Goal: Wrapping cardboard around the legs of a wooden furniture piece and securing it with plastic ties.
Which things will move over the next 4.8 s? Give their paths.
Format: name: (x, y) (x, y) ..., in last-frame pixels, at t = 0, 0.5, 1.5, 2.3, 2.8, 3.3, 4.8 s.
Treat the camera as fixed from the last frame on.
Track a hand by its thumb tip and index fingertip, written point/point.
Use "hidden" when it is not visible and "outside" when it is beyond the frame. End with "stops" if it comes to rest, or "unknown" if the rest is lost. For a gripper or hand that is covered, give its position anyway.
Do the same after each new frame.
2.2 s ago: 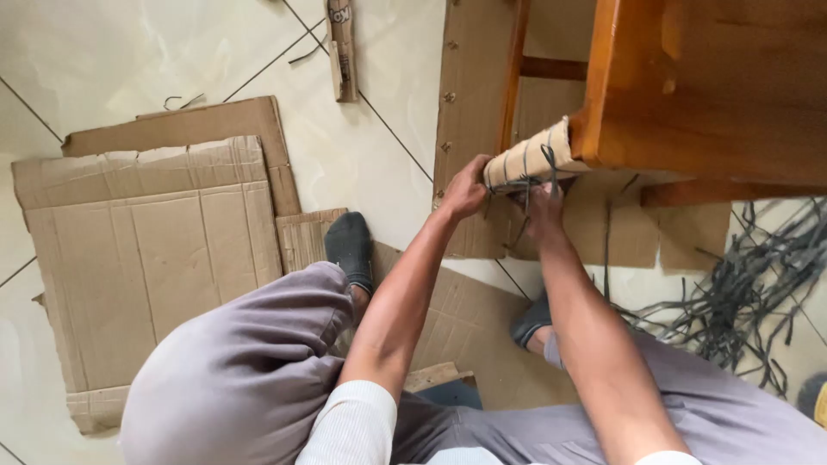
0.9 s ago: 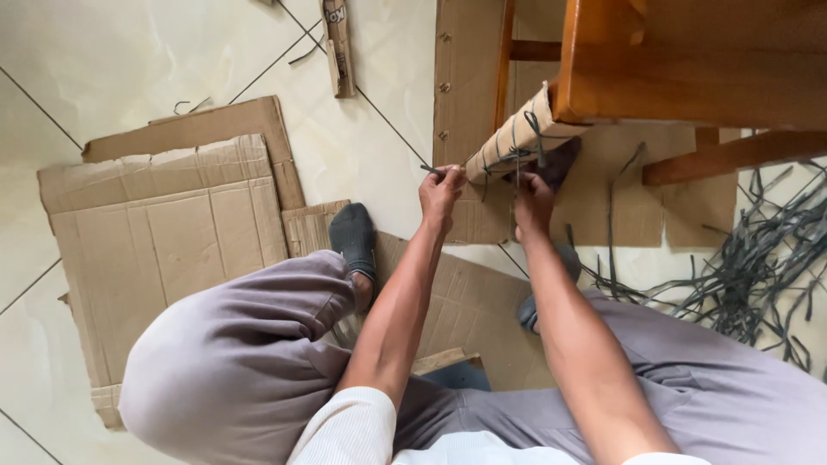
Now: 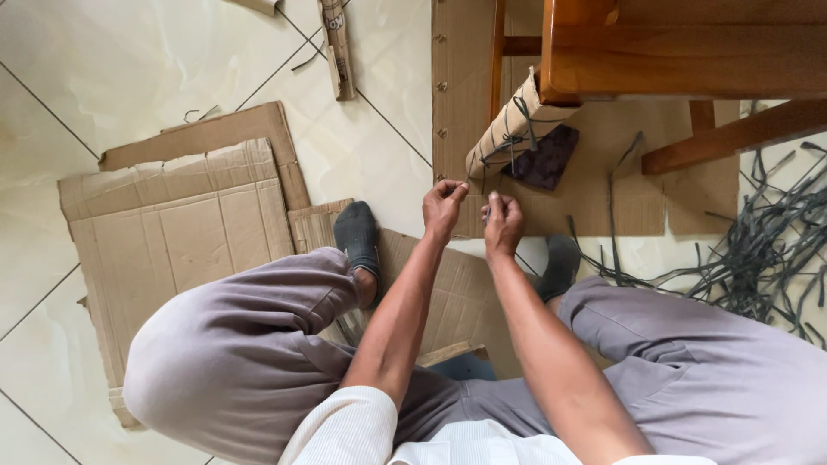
left hand: (467, 188)/(465, 186) (464, 192)/(463, 190) (465, 201)/(466, 197) (462, 197)/(465, 190) (465, 190)/(463, 190) (468, 182)/(468, 181) (454, 168)/(451, 172)
right hand: (495, 194)/(492, 200) (467, 195)/(463, 201) (476, 206)/(473, 200) (473, 194)/(475, 186) (473, 195)/(469, 189) (474, 192)/(473, 192) (483, 192)/(491, 192)

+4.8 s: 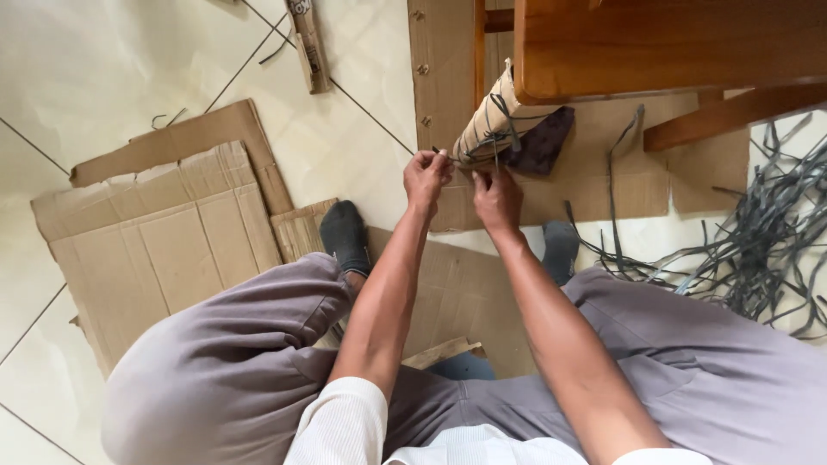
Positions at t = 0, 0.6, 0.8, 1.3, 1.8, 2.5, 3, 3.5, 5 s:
left hand: (442, 151)/(440, 156) (442, 134)/(443, 136) (444, 132)/(445, 134) (438, 146)/(436, 151) (455, 161)/(455, 165) (447, 161)/(450, 148) (457, 163)/(458, 161) (458, 164)/(458, 162) (455, 165)/(461, 154)
right hand: (474, 175)/(483, 174) (469, 176)/(467, 168) (471, 182)/(466, 168) (472, 178)/(473, 174) (466, 164)/(466, 157) stops

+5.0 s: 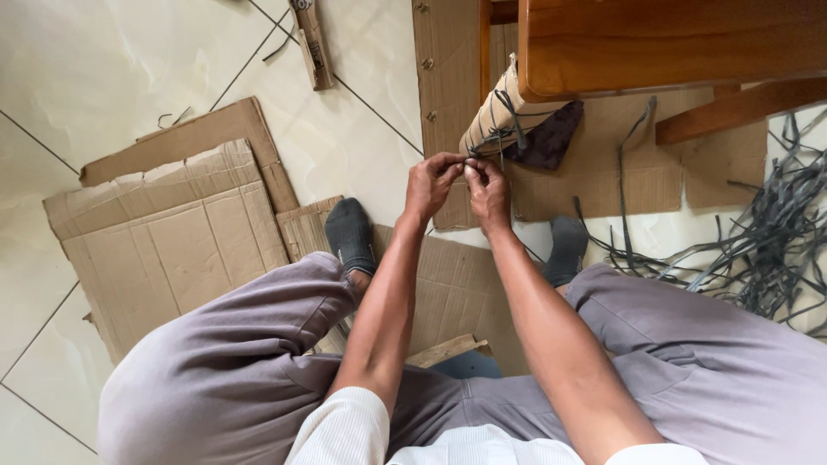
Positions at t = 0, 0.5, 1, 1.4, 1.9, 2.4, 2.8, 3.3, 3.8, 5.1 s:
left hand: (459, 169)/(465, 157) (456, 163)/(461, 155) (457, 158)/(458, 153) (456, 154)/(457, 148) (466, 170)/(465, 168) (463, 167)/(461, 164) (462, 167)/(456, 129) (462, 168)/(463, 123) (472, 169)/(465, 124) (449, 184)/(447, 176)
right hand: (468, 169)/(468, 163) (465, 171)/(469, 169) (472, 175)/(474, 173) (471, 180)/(472, 183) (465, 186)/(464, 188) (465, 195)/(462, 196) (470, 194)/(468, 197) (499, 153)/(494, 150) (478, 181)/(474, 178) (484, 220)/(482, 219)

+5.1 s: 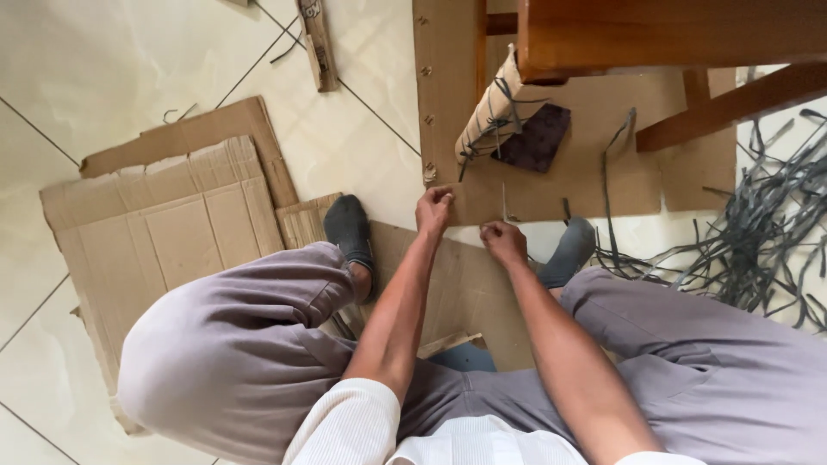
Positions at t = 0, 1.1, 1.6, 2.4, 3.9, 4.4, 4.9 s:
wooden chair: (669, 39) (705, 22) (733, 3) outside outside (653, 14) hidden
large cardboard sheet with punched holes: (581, 116) (581, 116) (581, 116) (581, 116) (514, 77) (498, 76) (498, 76)
left hand: (451, 195)/(450, 188) outside outside outside outside (650, 40)/outside (469, 179)/(463, 176)
right hand: (485, 231)/(483, 230) (807, 56)/(825, 65) (824, 45)/(777, 70) (800, 40)/(782, 58) unknown

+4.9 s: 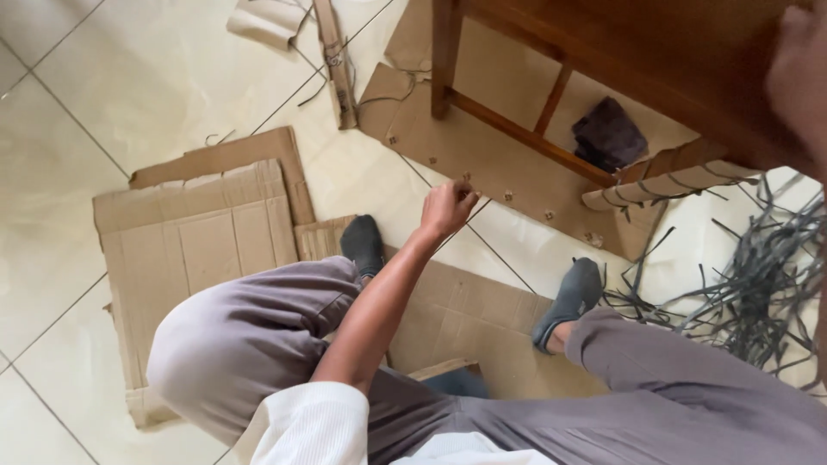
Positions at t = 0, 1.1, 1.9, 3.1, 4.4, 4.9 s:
narrow folded cardboard strip: (335, 59) (322, 60) (431, 148) (539, 159) (529, 146) (538, 151)
left hand: (478, 196)/(472, 194) (359, 140)/(344, 121) (465, 216)/(460, 215) (491, 157)/(497, 148) (474, 140)/(486, 116) (483, 138)/(499, 122)

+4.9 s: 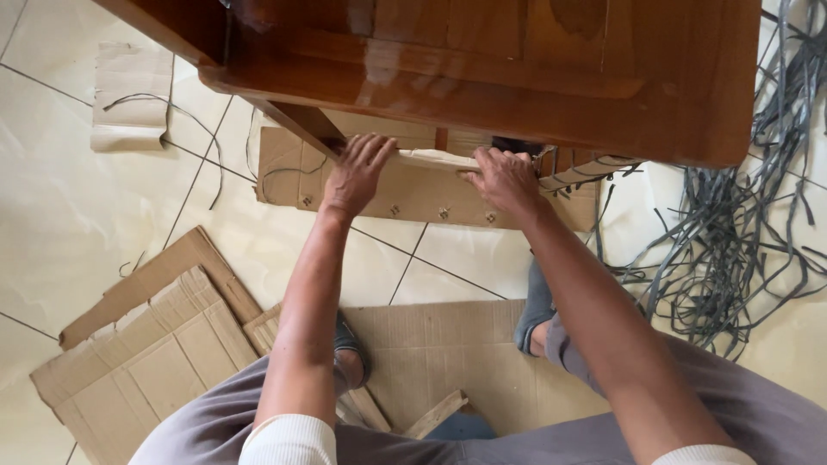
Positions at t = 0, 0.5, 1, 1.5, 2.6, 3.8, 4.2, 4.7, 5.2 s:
narrow folded cardboard strip: (435, 159) (435, 159) (435, 174) (440, 187) (438, 225) stops
black plastic tie: hidden hidden hidden hidden hidden hidden (675, 336) (617, 296) (518, 285)
left hand: (384, 160)/(392, 140) (414, 169)/(397, 152) (413, 187)/(395, 173) (409, 207)/(392, 169) (477, 307)/(479, 299) (534, 339)/(536, 331) (535, 341)/(538, 333) (550, 308)/(553, 306) (505, 258)/(514, 259)
right hand: (467, 176)/(475, 160) (468, 178)/(479, 160) (467, 187)/(477, 167) (468, 199)/(481, 165) (496, 294)/(499, 285) (667, 336)/(671, 330) (651, 345)/(658, 332) (609, 308)/(611, 303) (535, 308)/(535, 304)

